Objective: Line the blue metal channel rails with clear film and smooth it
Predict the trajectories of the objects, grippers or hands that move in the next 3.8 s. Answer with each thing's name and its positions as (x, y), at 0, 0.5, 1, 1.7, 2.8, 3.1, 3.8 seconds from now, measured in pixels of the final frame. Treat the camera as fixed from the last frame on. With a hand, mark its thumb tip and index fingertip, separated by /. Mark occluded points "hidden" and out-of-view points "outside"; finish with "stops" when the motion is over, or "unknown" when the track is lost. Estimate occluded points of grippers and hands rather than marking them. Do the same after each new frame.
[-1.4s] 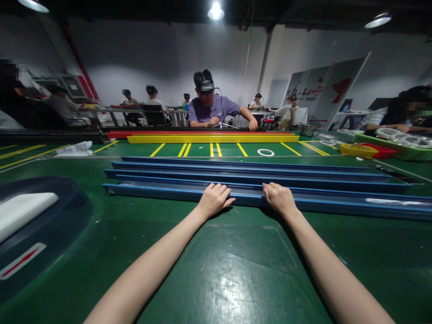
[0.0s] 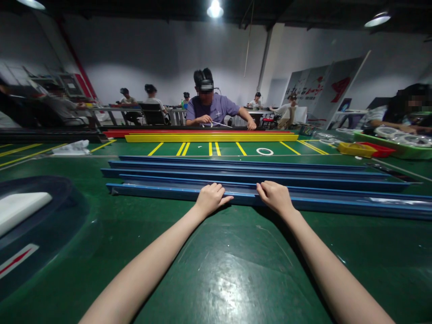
right hand: (258, 186)/(263, 194) (254, 186)/(260, 194) (255, 185)/(259, 194) (255, 185)/(259, 194) (253, 188)/(254, 193) stops

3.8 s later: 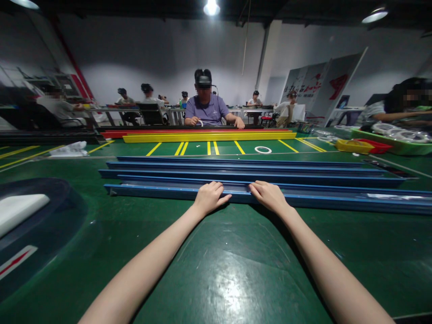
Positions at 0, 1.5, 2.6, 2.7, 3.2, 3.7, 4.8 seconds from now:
blue metal channel rail: (263, 196) (263, 196) (263, 196) (263, 196) (265, 196) (263, 195) (251, 199)
left hand: (231, 196)/(222, 194) (231, 196)/(219, 196) (231, 196)/(220, 195) (231, 196)/(220, 195) (229, 195)/(221, 195) (220, 187)/(213, 191) (225, 198)/(218, 197)
right hand: (251, 186)/(252, 192) (250, 186)/(254, 195) (251, 187)/(254, 195) (251, 186)/(254, 195) (250, 185)/(253, 191) (229, 182)/(233, 189) (244, 191)/(251, 198)

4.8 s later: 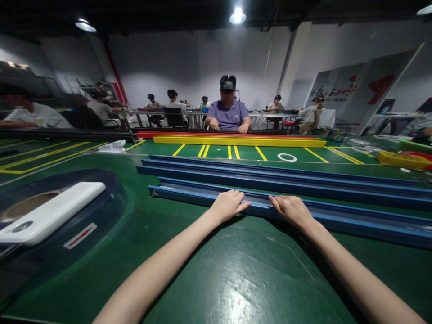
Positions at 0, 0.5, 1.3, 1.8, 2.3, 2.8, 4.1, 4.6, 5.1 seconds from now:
left hand: (250, 204)/(241, 202) (248, 211)/(235, 205) (237, 210)/(223, 204) (237, 210)/(224, 204) (238, 210)/(224, 204) (237, 210)/(224, 204) (237, 209)/(225, 202) (226, 190)/(218, 202) (211, 193)/(210, 199)
right hand: (269, 198)/(275, 207) (280, 200)/(289, 214) (257, 200)/(264, 210) (258, 200)/(263, 210) (256, 202)/(253, 203) (255, 202)/(255, 206) (256, 202)/(254, 206) (244, 192)/(243, 193) (225, 207)/(230, 193)

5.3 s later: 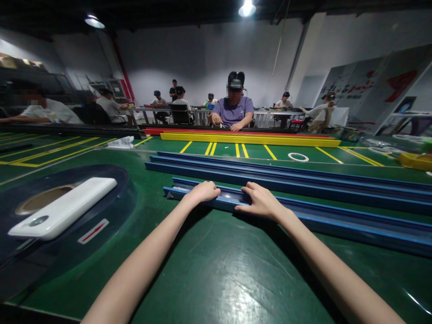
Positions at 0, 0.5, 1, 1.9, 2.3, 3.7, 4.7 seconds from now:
blue metal channel rail: (286, 212) (280, 212) (271, 208) (271, 208) (276, 210) (291, 209) (272, 202)
left hand: (218, 192)/(217, 199) (204, 187)/(204, 195) (201, 187)/(200, 194) (188, 184)/(184, 188) (194, 177)/(191, 180) (242, 189)/(244, 187) (249, 188)/(245, 185)
right hand: (237, 208)/(241, 193) (237, 208)/(243, 195) (230, 202)/(231, 188) (227, 199)/(227, 190) (239, 188)/(236, 185) (307, 196)/(306, 199) (266, 188)/(267, 190)

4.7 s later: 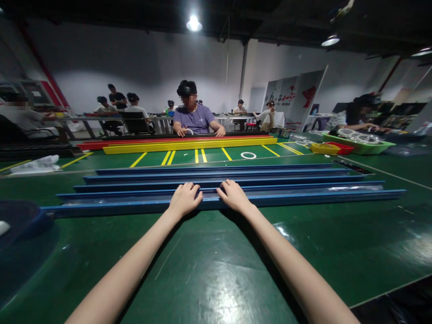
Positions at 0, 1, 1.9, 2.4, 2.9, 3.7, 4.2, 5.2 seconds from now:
blue metal channel rail: (226, 200) (227, 184) (227, 174) (214, 180) stops
blue metal channel rail: (223, 173) (223, 173) (223, 173) (226, 168) (226, 171) (224, 164) (224, 169) (235, 196)
left hand: (202, 192)/(200, 189) (190, 185)/(190, 180) (186, 180)/(189, 175) (205, 165)/(204, 160) (210, 166)/(205, 162) (209, 163)/(206, 154) (211, 169)/(207, 157) (219, 199)/(215, 188)
right hand: (217, 189)/(220, 190) (236, 183)/(237, 180) (229, 178)/(230, 176) (225, 166)/(225, 159) (223, 166)/(226, 163) (225, 162)/(227, 155) (232, 167)/(233, 155) (241, 198)/(242, 184)

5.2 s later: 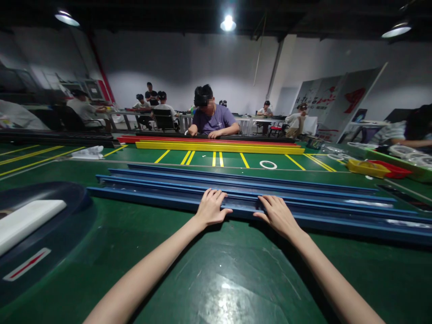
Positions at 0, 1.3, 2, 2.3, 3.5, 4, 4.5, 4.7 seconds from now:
blue metal channel rail: (248, 208) (230, 205) (229, 202) (223, 201) (219, 204) (204, 202) (198, 202) (194, 203)
left hand: (231, 210)/(228, 198) (228, 195)/(228, 189) (224, 192)/(225, 187) (216, 191)/(217, 188) (220, 194)/(221, 193) (198, 189)/(196, 192) (252, 201)/(250, 199) (247, 202)/(244, 201)
right hand: (254, 214)/(257, 198) (235, 210)/(242, 196) (232, 205)/(239, 193) (225, 204)/(234, 193) (276, 200)/(274, 200) (295, 203)/(295, 208) (270, 200)/(270, 203) (260, 198)/(261, 201)

